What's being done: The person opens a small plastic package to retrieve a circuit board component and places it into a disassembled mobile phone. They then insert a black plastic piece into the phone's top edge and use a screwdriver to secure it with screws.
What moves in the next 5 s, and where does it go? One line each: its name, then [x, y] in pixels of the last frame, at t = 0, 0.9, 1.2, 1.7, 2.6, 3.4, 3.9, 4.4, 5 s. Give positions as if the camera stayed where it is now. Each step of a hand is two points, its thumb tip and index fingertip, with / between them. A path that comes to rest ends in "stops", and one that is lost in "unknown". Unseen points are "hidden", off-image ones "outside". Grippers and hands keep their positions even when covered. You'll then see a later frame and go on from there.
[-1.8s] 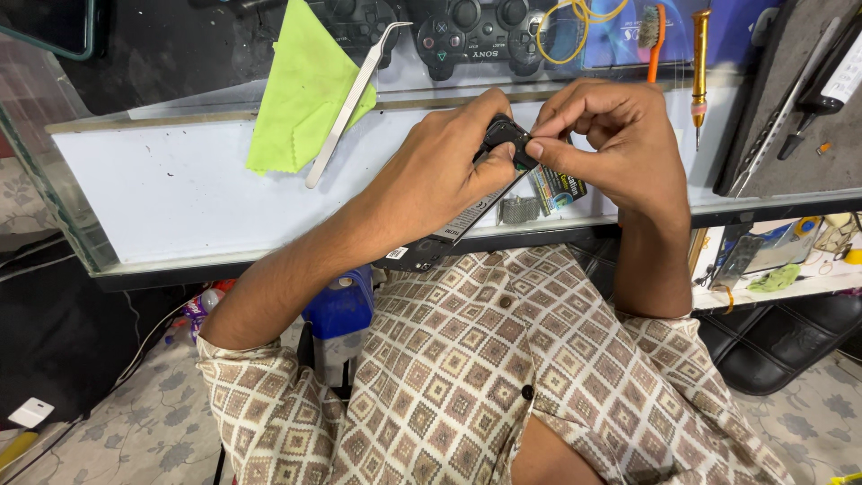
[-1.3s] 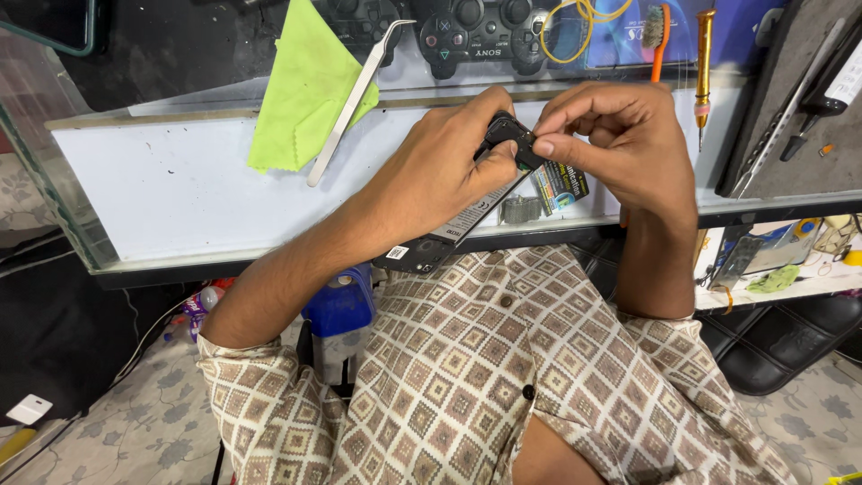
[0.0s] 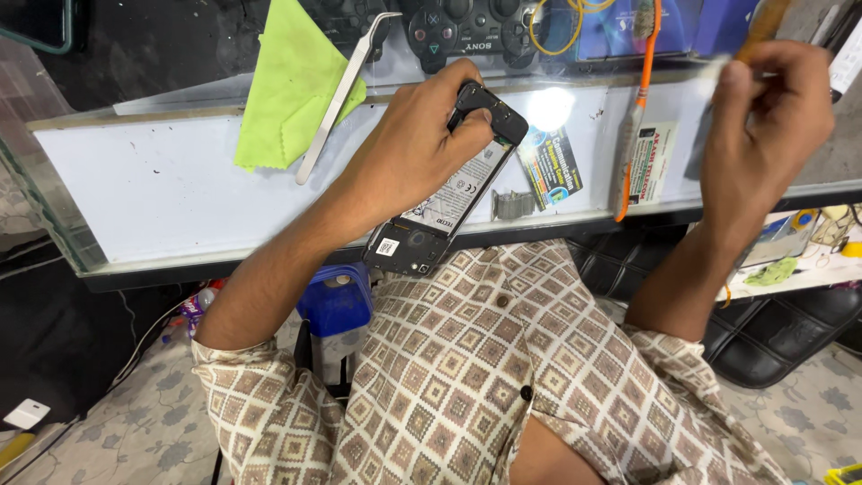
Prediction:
gold precision screwdriver: [758, 34] [585, 139] [582, 139] [587, 127] [584, 133] [588, 126] [582, 128] outside [660, 51]
left hand: [486, 120]/[470, 118] [475, 111]/[460, 106] [476, 111]/[460, 107] [475, 113]/[461, 104] [473, 115]/[462, 104] [471, 114]/[459, 104] [473, 114]/[462, 105] stops
right hand: [729, 79]/[737, 71] [560, 132]/[611, 140] [553, 130]/[605, 135] [557, 129]/[581, 118] [557, 150]/[584, 131] [558, 146]/[576, 119] [552, 152]/[570, 127] [726, 93]/[760, 80] [615, 56]/[642, 67]

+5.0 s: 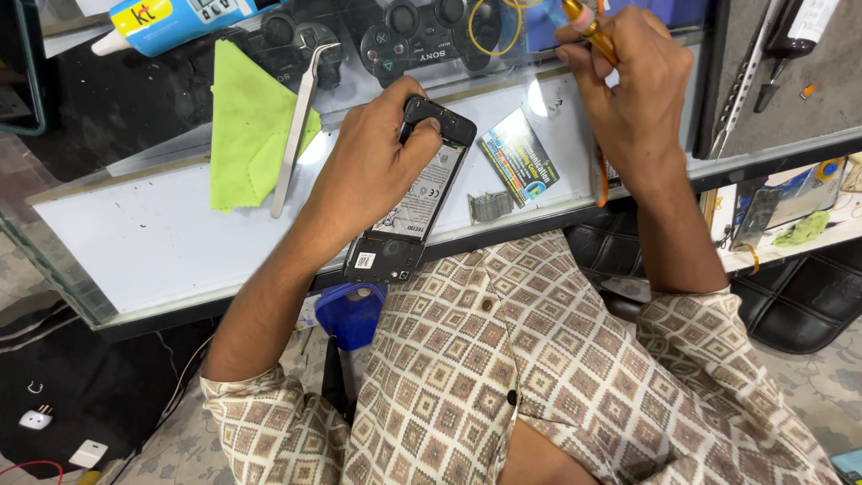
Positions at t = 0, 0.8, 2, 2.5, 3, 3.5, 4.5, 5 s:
gold precision screwdriver: [598, 39] [555, 48] [599, 79] [509, 54] [502, 55] [489, 44] [508, 123] [505, 125]
left hand: [432, 122]/[422, 124] [429, 126]/[423, 123] [428, 126]/[419, 117] [426, 125]/[419, 125] [430, 126]/[418, 128] [429, 129]/[419, 131] [436, 143]/[426, 142] [438, 142]/[425, 145]
right hand: [566, 48]/[592, 55] [561, 49]/[567, 50] [553, 75]/[562, 87] [444, 96]/[498, 87] [441, 95]/[487, 93] [438, 93]/[483, 65] [538, 120]/[512, 119] [535, 124]/[504, 119]

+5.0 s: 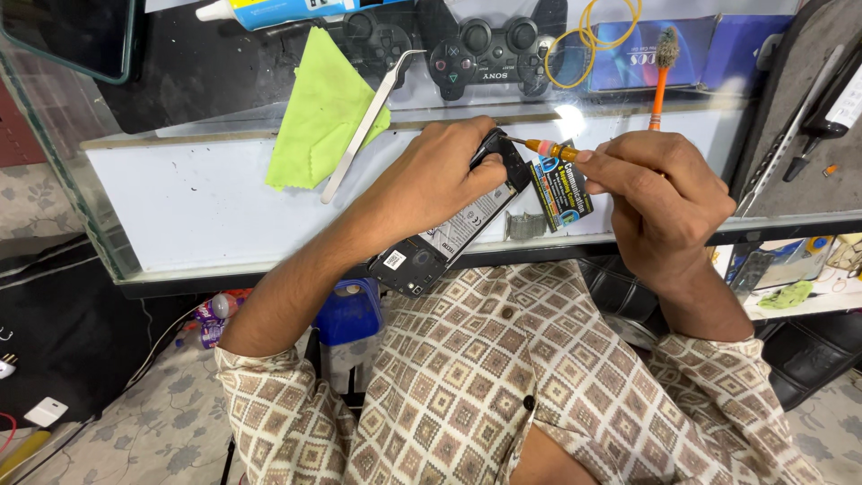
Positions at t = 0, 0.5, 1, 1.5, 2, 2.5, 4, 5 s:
opened black mobile phone: [451, 214] [453, 215] [453, 214] [451, 215] [451, 215] [452, 217] [469, 190] [471, 197]
gold precision screwdriver: [580, 158] [577, 163] [572, 153] [553, 139] [527, 137] [507, 133] [636, 112] [630, 92]
left hand: [499, 160]/[482, 160] [500, 161]/[487, 158] [498, 157]/[480, 157] [496, 161]/[476, 165] [498, 159]/[480, 162] [506, 167]/[495, 148] [511, 130]/[505, 128] [518, 142]/[505, 141]
right hand: [606, 160]/[585, 153] [562, 184]/[585, 163] [565, 178]/[589, 159] [574, 160]/[565, 134] [577, 142]/[558, 125] [578, 156]/[552, 124] [603, 108]/[622, 108] [633, 105]/[629, 88]

